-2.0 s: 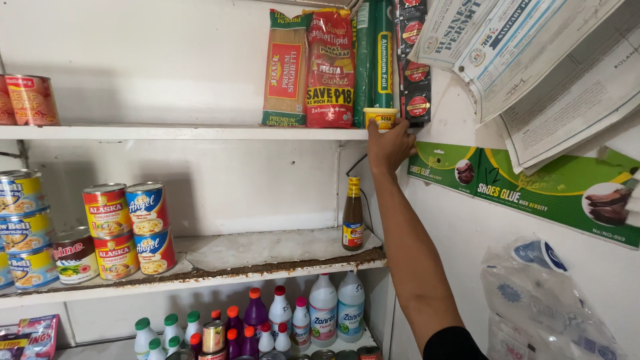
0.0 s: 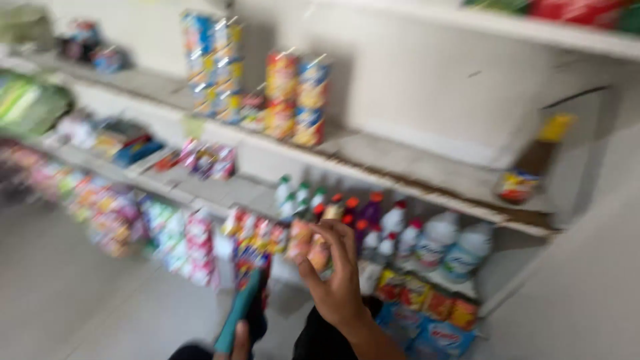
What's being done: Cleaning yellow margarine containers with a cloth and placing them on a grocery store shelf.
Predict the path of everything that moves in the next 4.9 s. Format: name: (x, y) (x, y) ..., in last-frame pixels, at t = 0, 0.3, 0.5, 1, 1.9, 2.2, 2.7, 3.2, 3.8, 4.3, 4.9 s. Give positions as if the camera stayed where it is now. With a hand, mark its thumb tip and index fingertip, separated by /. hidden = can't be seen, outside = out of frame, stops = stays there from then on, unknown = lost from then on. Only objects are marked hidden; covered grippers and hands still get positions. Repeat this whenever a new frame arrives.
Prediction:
yellow margarine tub: hidden hidden hidden hidden hidden hidden outside (158, 330) (229, 297) (234, 292) (219, 311)
teal and gray cloth: (243, 308) (208, 309) outside outside outside outside outside (183, 298) (217, 300) (215, 308) (208, 314)
left hand: (242, 330)/(252, 289) (212, 338)/(214, 315) outside outside outside outside outside (189, 320)/(211, 296) (233, 321)/(231, 280) (230, 331)/(229, 286) (223, 333)/(219, 285)
right hand: (300, 255)/(310, 224) (233, 302)/(237, 258) outside/(107, 353) outside outside outside outside (224, 326)/(242, 266) (266, 307)/(284, 255) (273, 307)/(290, 250) (258, 326)/(277, 261)

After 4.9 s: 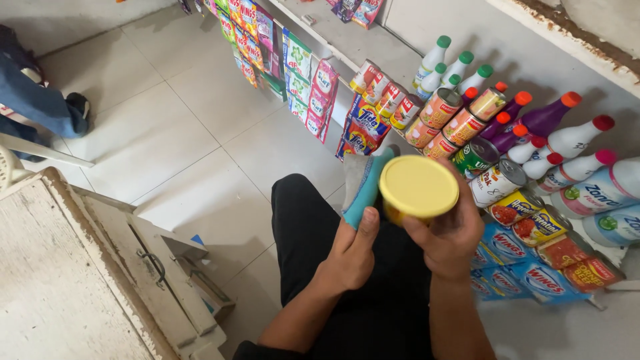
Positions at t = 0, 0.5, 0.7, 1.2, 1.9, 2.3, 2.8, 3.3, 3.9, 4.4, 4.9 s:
yellow margarine tub: (418, 190) (421, 181) (407, 182) (411, 190) (404, 196) (401, 191) (408, 186) (396, 198) (403, 202) (407, 199) (387, 191)
teal and gray cloth: (363, 186) (365, 183) (352, 174) (356, 180) (356, 187) (352, 182) (361, 186) (354, 187) (360, 189) (361, 190) (347, 184)
left hand: (376, 212)/(380, 161) (377, 206)/(381, 158) (358, 202)/(366, 164) (367, 210)/(369, 172) (360, 213)/(364, 179) (360, 201)/(366, 165) (373, 202)/(377, 161) (359, 205)/(367, 167) (367, 209)/(375, 172) (373, 209)/(382, 166) (363, 203)/(367, 164)
right hand: (397, 221)/(443, 164) (386, 210)/(448, 164) (392, 222)/(444, 168) (404, 227)/(445, 169) (406, 239)/(423, 176) (392, 230)/(414, 177) (374, 220)/(415, 184) (374, 241)/(403, 186) (372, 249)/(419, 190) (383, 238)/(417, 196) (380, 232)/(409, 185)

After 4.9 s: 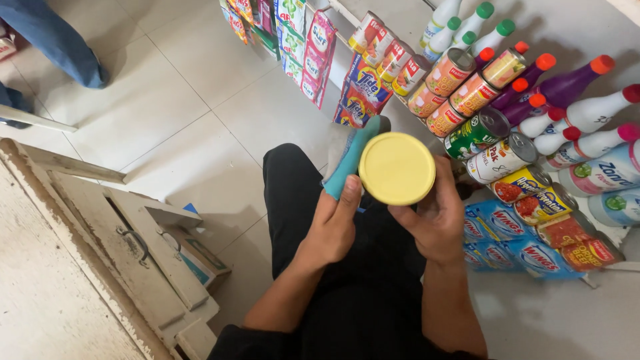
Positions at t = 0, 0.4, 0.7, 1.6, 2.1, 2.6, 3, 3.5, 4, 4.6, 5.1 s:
yellow margarine tub: (397, 170) (421, 162) (404, 180) (408, 175) (418, 168) (414, 176) (407, 176) (405, 169) (413, 170) (393, 184) (392, 183)
teal and gray cloth: (347, 156) (363, 162) (354, 159) (356, 164) (358, 166) (360, 166) (357, 165) (354, 163) (359, 166) (347, 165) (346, 164)
left hand: (365, 180)/(372, 132) (374, 195)/(399, 201) (369, 181)/(373, 131) (373, 192)/(375, 135) (368, 186)/(376, 136) (371, 188)/(380, 141) (368, 187)/(374, 135) (369, 189)/(370, 138) (374, 196)/(377, 143) (364, 193)/(369, 158) (361, 190)/(364, 141)
right hand: (382, 207)/(418, 156) (390, 192)/(431, 154) (397, 214)/(422, 169) (400, 207)/(423, 165) (396, 196)/(431, 158) (380, 208)/(428, 149) (383, 207)/(420, 159) (376, 205)/(433, 150) (383, 200)/(427, 156) (383, 220)/(410, 163) (371, 221)/(412, 158)

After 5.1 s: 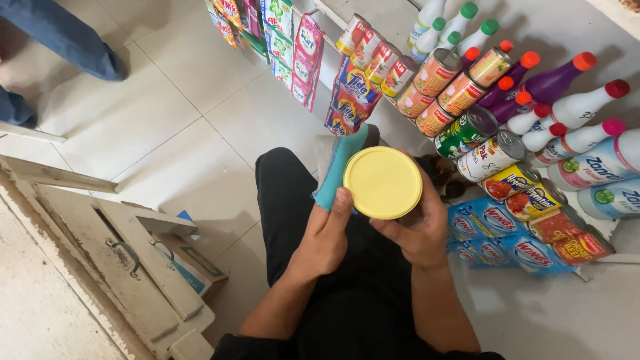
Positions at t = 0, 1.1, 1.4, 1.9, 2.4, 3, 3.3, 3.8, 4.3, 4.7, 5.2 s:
yellow margarine tub: (383, 183) (385, 184) (392, 182) (398, 172) (385, 173) (386, 169) (384, 169) (384, 170) (378, 176) (391, 167) (393, 186)
teal and gray cloth: (336, 166) (339, 165) (342, 163) (346, 168) (335, 162) (334, 162) (333, 161) (335, 160) (333, 157) (341, 162) (349, 165)
left hand: (351, 192)/(353, 143) (341, 191)/(357, 163) (346, 188)/(358, 147) (357, 188)/(362, 143) (346, 183)/(348, 138) (348, 183)/(352, 136) (345, 184)/(349, 139) (344, 181)/(359, 165) (343, 183)/(347, 153) (352, 182)/(358, 141) (360, 188)/(367, 143)
right hand: (364, 222)/(402, 158) (366, 221)/(427, 159) (368, 218)/(418, 154) (374, 208)/(425, 149) (372, 208)/(412, 151) (374, 205)/(411, 148) (373, 205)/(411, 148) (370, 206)/(412, 146) (364, 216)/(404, 151) (368, 199)/(418, 145) (381, 216)/(416, 151)

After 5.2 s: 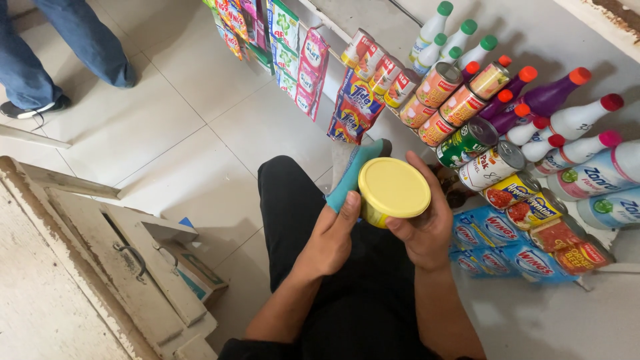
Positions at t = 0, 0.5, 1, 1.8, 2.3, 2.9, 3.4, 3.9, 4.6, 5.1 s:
yellow margarine tub: (393, 192) (391, 179) (395, 178) (393, 179) (391, 180) (394, 175) (379, 182) (396, 177) (378, 176) (375, 175)
teal and gray cloth: (349, 171) (344, 169) (344, 169) (343, 169) (343, 167) (344, 172) (333, 166) (344, 171) (329, 164) (328, 164)
left hand: (360, 194)/(367, 150) (360, 190)/(363, 145) (358, 186)/(366, 145) (351, 188)/(361, 150) (350, 185)/(361, 150) (358, 188)/(366, 146) (339, 188)/(349, 156) (357, 191)/(364, 146) (341, 186)/(347, 149) (338, 188)/(345, 152)
right hand: (381, 222)/(415, 158) (373, 209)/(427, 153) (375, 211)/(428, 154) (375, 213)/(423, 154) (372, 214)/(419, 155) (373, 205)/(421, 154) (366, 217)/(412, 157) (370, 208)/(422, 152) (363, 214)/(408, 153) (361, 213)/(405, 152)

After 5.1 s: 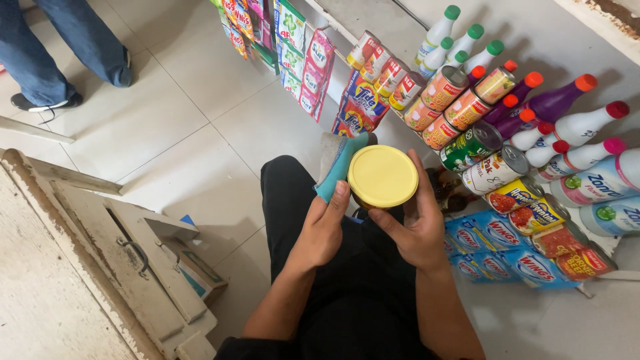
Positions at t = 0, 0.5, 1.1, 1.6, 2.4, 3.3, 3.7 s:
yellow margarine tub: (382, 177) (383, 178) (383, 179) (386, 175) (398, 181) (400, 182) (392, 177)
teal and gray cloth: (337, 164) (337, 164) (338, 164) (340, 167) (350, 171) (352, 171) (347, 168)
left hand: (347, 188)/(353, 154) (349, 182)/(357, 146) (348, 183)/(356, 148) (351, 192)/(358, 157) (360, 191)/(368, 152) (362, 191)/(371, 154) (350, 188)/(372, 173)
right hand: (366, 213)/(411, 156) (366, 214)/(411, 157) (366, 214)/(411, 157) (366, 207)/(415, 155) (379, 213)/(417, 158) (380, 210)/(425, 156) (377, 208)/(423, 153)

